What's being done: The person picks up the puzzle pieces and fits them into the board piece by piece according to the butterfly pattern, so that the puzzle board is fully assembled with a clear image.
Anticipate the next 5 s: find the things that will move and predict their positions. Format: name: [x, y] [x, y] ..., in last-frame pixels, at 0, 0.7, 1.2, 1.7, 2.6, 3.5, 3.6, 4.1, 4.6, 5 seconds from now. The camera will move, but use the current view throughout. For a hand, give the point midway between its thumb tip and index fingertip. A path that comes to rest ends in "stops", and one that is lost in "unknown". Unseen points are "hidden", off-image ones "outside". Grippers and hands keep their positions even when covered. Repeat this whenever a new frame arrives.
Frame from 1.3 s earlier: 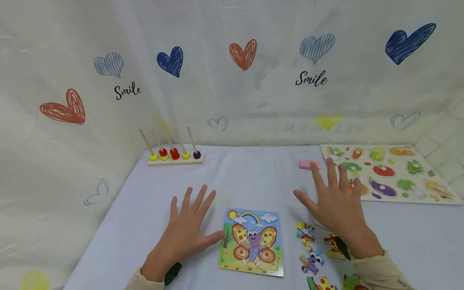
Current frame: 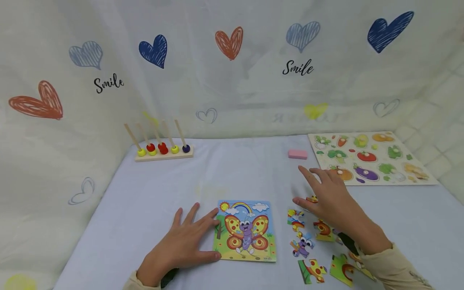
sun corner puzzle piece: [296, 219] [296, 219] [294, 216] [294, 217] [243, 211] [226, 208] stops
right hand: [304, 184] [297, 217] [297, 220] [299, 212] [251, 209] [236, 207] [235, 206] [235, 208] [238, 209] [243, 210]

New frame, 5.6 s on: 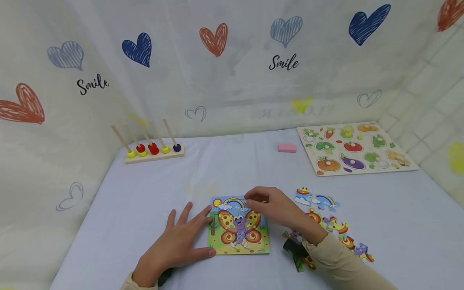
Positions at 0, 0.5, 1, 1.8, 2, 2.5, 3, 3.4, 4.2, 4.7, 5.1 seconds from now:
rainbow puzzle piece: [326, 202] [326, 202] [326, 201] [325, 200] [325, 200] [326, 200] [303, 200] [287, 203] [249, 202] [235, 204] [234, 204]
right hand: [251, 201] [277, 195] [308, 187] [325, 202] [327, 203] [326, 200] [307, 197] [291, 199] [253, 201] [241, 202] [238, 202]

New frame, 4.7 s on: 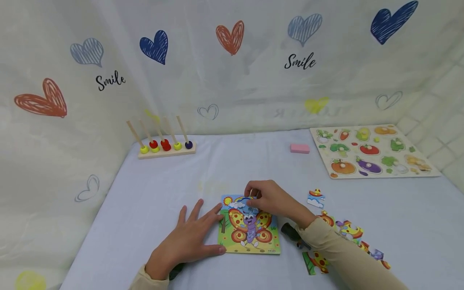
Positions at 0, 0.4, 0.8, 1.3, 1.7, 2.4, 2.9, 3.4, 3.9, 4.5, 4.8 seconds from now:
cloud and wing tip puzzle piece: [316, 198] [316, 198] [316, 198] [316, 198] [316, 198] [316, 198] [316, 198] [316, 197] [315, 196] [315, 189] [298, 194]
right hand: [253, 202] [249, 202] [248, 202] [250, 199] [262, 192] [305, 188] [328, 191] [319, 198] [316, 200] [316, 190] [303, 190]

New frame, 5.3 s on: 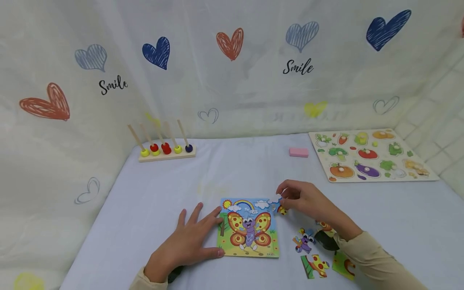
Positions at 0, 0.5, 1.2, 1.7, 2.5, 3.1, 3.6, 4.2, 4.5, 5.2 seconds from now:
cloud and wing tip puzzle piece: [278, 205] [265, 205] stops
right hand: [285, 199] [275, 201] [269, 203] [270, 204] [267, 203] [271, 201] [284, 197] [306, 209] [309, 219] [316, 260]

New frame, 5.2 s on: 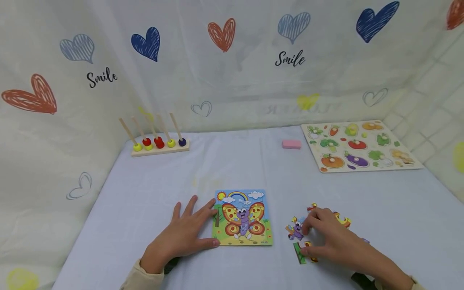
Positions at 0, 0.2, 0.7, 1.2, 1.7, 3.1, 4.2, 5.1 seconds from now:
tree and wing puzzle piece: [304, 252] [306, 253] [306, 253] [301, 253] [271, 238] [223, 214] stops
right hand: [308, 247] [307, 256] [307, 259] [303, 250] [271, 234] [232, 211] [233, 210] [240, 206]

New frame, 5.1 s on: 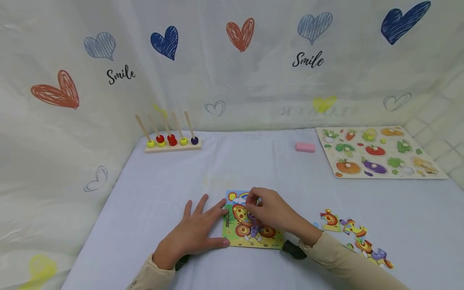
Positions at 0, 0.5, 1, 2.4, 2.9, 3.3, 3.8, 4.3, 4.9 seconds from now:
butterfly face puzzle piece: [312, 233] [312, 233] [312, 233] [313, 234] [310, 233] [308, 231] [304, 228] [297, 223] [268, 218]
right hand: [252, 208] [273, 203] [297, 205] [308, 240] [305, 238] [305, 239] [301, 232] [300, 215] [273, 212]

